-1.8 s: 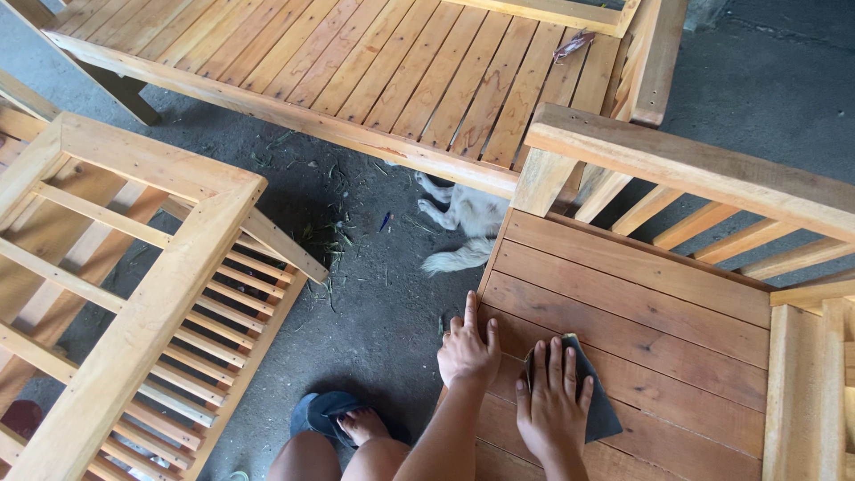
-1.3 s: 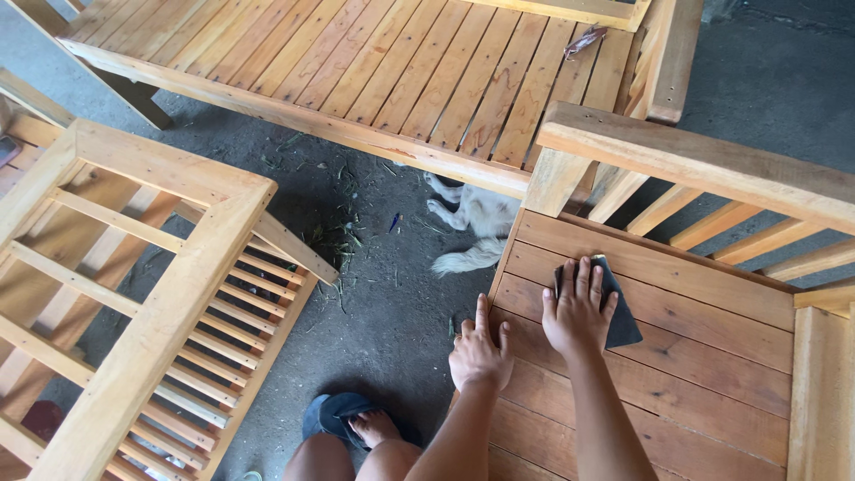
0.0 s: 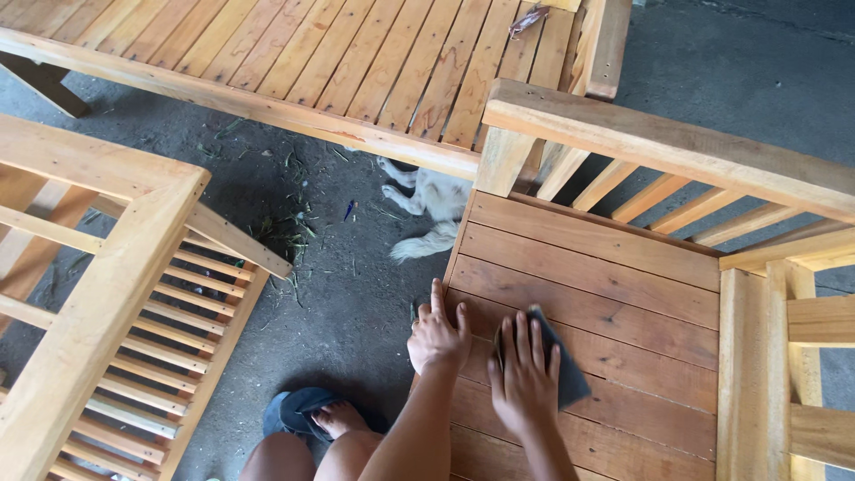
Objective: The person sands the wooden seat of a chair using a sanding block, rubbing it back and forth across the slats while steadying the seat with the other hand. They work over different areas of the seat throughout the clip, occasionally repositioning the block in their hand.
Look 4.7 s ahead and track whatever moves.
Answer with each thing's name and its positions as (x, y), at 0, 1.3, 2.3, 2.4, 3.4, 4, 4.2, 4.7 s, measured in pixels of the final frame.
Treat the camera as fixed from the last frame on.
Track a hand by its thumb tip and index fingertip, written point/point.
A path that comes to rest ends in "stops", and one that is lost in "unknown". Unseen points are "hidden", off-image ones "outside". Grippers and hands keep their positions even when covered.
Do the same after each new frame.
dark folded sandpaper block: (545, 358) (526, 299) (527, 342) (527, 344) (546, 437) (559, 284) (575, 425) (581, 275)
right hand: (492, 357)/(509, 319) (476, 296)/(494, 262) (476, 345)/(491, 304) (477, 350)/(490, 309) (487, 434)/(505, 391) (507, 271)/(525, 240) (513, 419)/(534, 376) (530, 263)/(552, 234)

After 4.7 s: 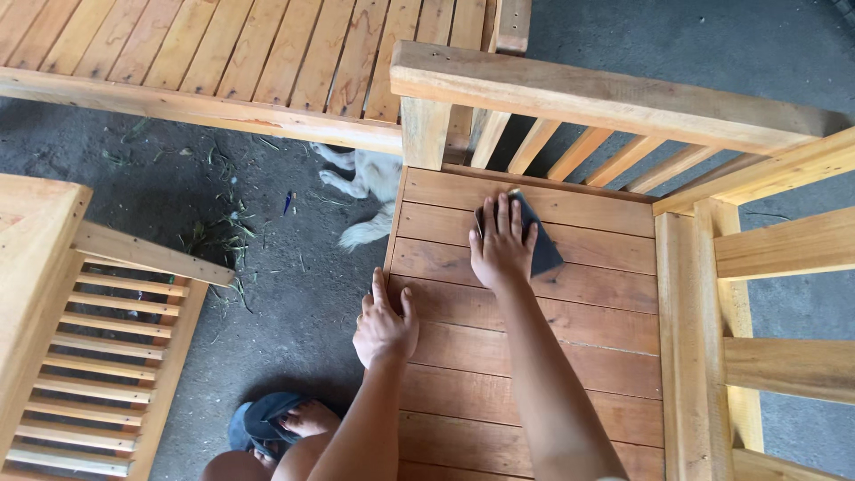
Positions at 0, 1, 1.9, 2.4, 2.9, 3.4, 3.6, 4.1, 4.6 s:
dark folded sandpaper block: (522, 235) (567, 261) (566, 373) (569, 346) (563, 321) (563, 322) (563, 353) (567, 363) (563, 387)
left hand: (409, 290)/(372, 268) (470, 335)/(457, 288) (472, 330)/(456, 285) (472, 326)/(457, 282) (471, 330)/(457, 283) (471, 328)/(457, 282) stops
right hand: (472, 230)/(490, 197) (517, 251)/(539, 220) (510, 369)/(531, 329) (521, 336)/(541, 304) (514, 314)/(534, 278) (512, 317)/(534, 282) (507, 352)/(531, 312) (519, 355)/(535, 318) (525, 394)/(531, 351)

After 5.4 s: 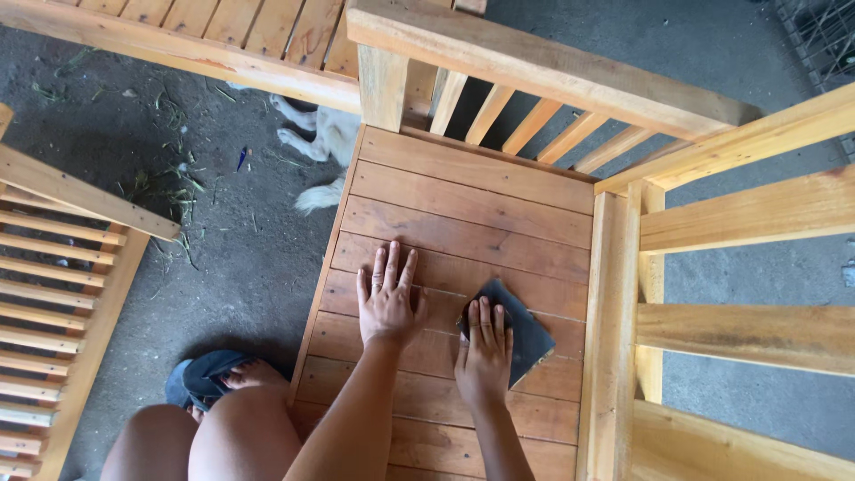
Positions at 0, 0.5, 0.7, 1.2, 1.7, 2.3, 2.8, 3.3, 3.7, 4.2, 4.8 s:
dark folded sandpaper block: (510, 333) (508, 341) (518, 304) (515, 367) (563, 292) (381, 322) (336, 306) (428, 265) (275, 253) (368, 222) (362, 229)
left hand: (423, 292)/(410, 249) (422, 292)/(409, 249) (423, 292)/(410, 249) (423, 293)/(411, 250) (427, 288)/(413, 243) (366, 308)/(385, 275) (371, 327)/(356, 283) (465, 283)/(460, 238) (297, 275)/(269, 239) (405, 231)/(392, 201) (400, 241)/(388, 208)
right hand: (464, 332)/(475, 301) (460, 342)/(471, 310) (473, 299)/(483, 269) (466, 368)/(475, 333) (516, 276)/(530, 248) (421, 302)/(402, 288) (477, 306)/(500, 277) (489, 313)/(502, 286) (478, 300)/(498, 276) (426, 298)/(443, 263) (424, 274)/(442, 252)

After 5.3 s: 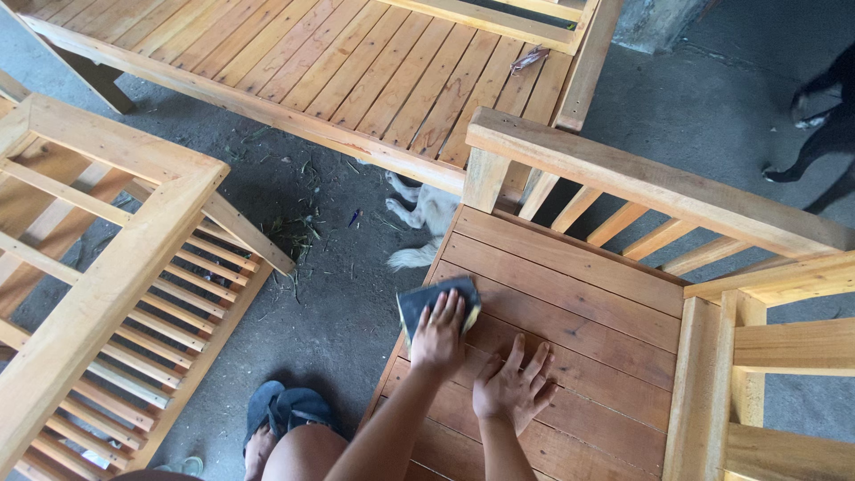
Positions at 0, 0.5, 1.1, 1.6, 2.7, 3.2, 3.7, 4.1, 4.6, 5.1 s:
dark folded sandpaper block: (438, 307) (426, 361) (443, 366) (439, 353) (444, 361) (466, 329) (465, 304) (459, 299) (448, 327) (415, 326)
left hand: (467, 326)/(462, 289) (452, 388)/(452, 348) (470, 389)/(470, 350) (463, 381)/(463, 336) (468, 391)/(466, 347) (487, 361)/(489, 322) (487, 328)/(487, 296) (489, 317)/(483, 289) (469, 356)/(472, 317) (431, 353)/(455, 338)
right hand: (498, 358)/(523, 335) (507, 365)/(521, 335) (508, 373)/(519, 341) (508, 371)/(520, 340) (506, 372)/(519, 340) (509, 374)/(527, 344) stops

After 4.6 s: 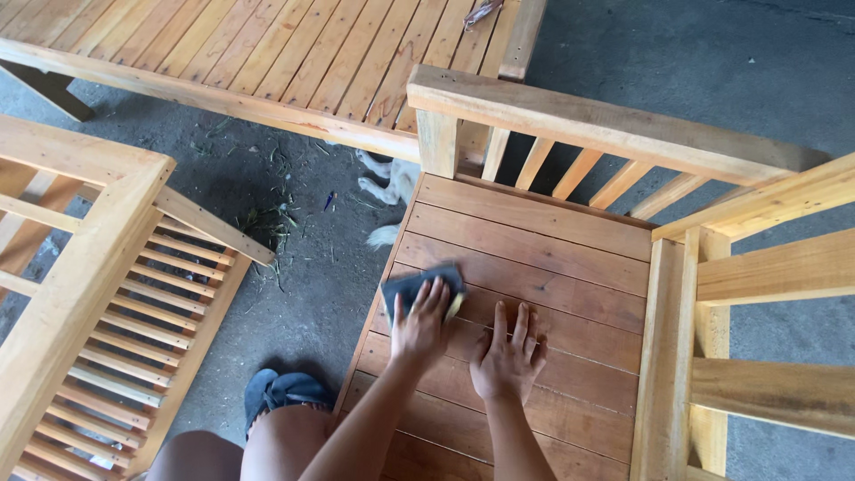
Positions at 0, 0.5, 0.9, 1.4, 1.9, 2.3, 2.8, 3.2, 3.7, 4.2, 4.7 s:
dark folded sandpaper block: (422, 294) (391, 296) (469, 306) (476, 306) (463, 311) (384, 287) (377, 278) (392, 282) (408, 236) (433, 347) (417, 362)
left hand: (446, 319)/(446, 281) (409, 321)/(432, 304) (493, 327)/(491, 297) (497, 329)/(499, 296) (489, 336)/(491, 305) (415, 308)/(418, 277) (380, 286)/(376, 267) (417, 299)/(410, 267) (433, 244)/(426, 220) (459, 373)/(457, 332) (447, 370)/(454, 330)
right hand: (485, 335)/(502, 302) (491, 334)/(509, 303) (497, 328)/(527, 300) (500, 336)/(527, 301) (502, 335)/(527, 303) (505, 335)/(526, 302) (506, 337)/(528, 304) (505, 341)/(526, 308) (506, 342)/(528, 304) (503, 320)/(528, 283) (465, 344)/(488, 325)

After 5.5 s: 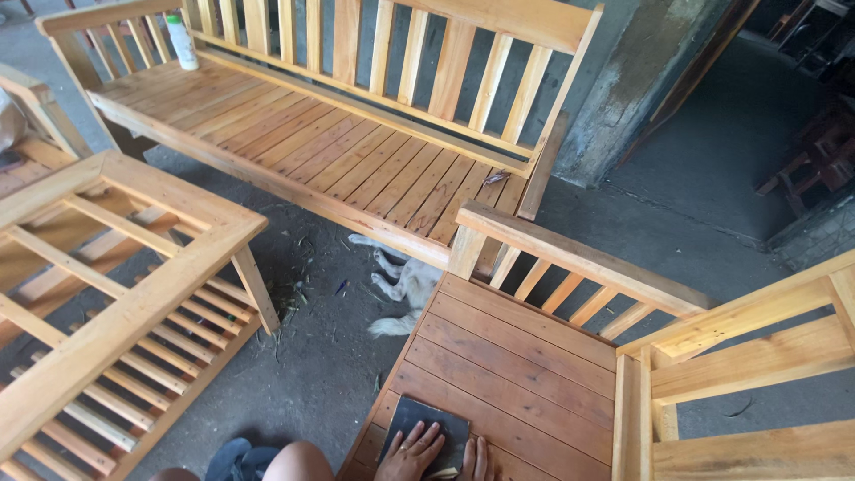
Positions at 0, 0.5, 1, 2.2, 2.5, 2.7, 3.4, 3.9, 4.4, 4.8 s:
dark folded sandpaper block: (426, 436) (427, 430) (507, 397) (515, 373) (499, 444) (499, 421) (490, 394) (473, 416) (483, 387) (474, 387)
left hand: (442, 459)/(450, 427) (440, 462)/(451, 421) (517, 396)/(532, 395) (430, 409)/(427, 370) (431, 407)/(425, 367) (431, 407)/(425, 366) (431, 403)/(424, 363) (417, 390)/(413, 351) (424, 388)/(423, 354) (420, 392)/(421, 354)
right hand: (462, 432)/(477, 414) (445, 446)/(475, 417) (516, 399)/(506, 384) (479, 366)/(495, 345) (461, 446)/(477, 414) (463, 420)/(478, 392) (456, 392)/(468, 364) (429, 422)/(444, 383) (447, 385)/(456, 358) (435, 386)/(446, 353)

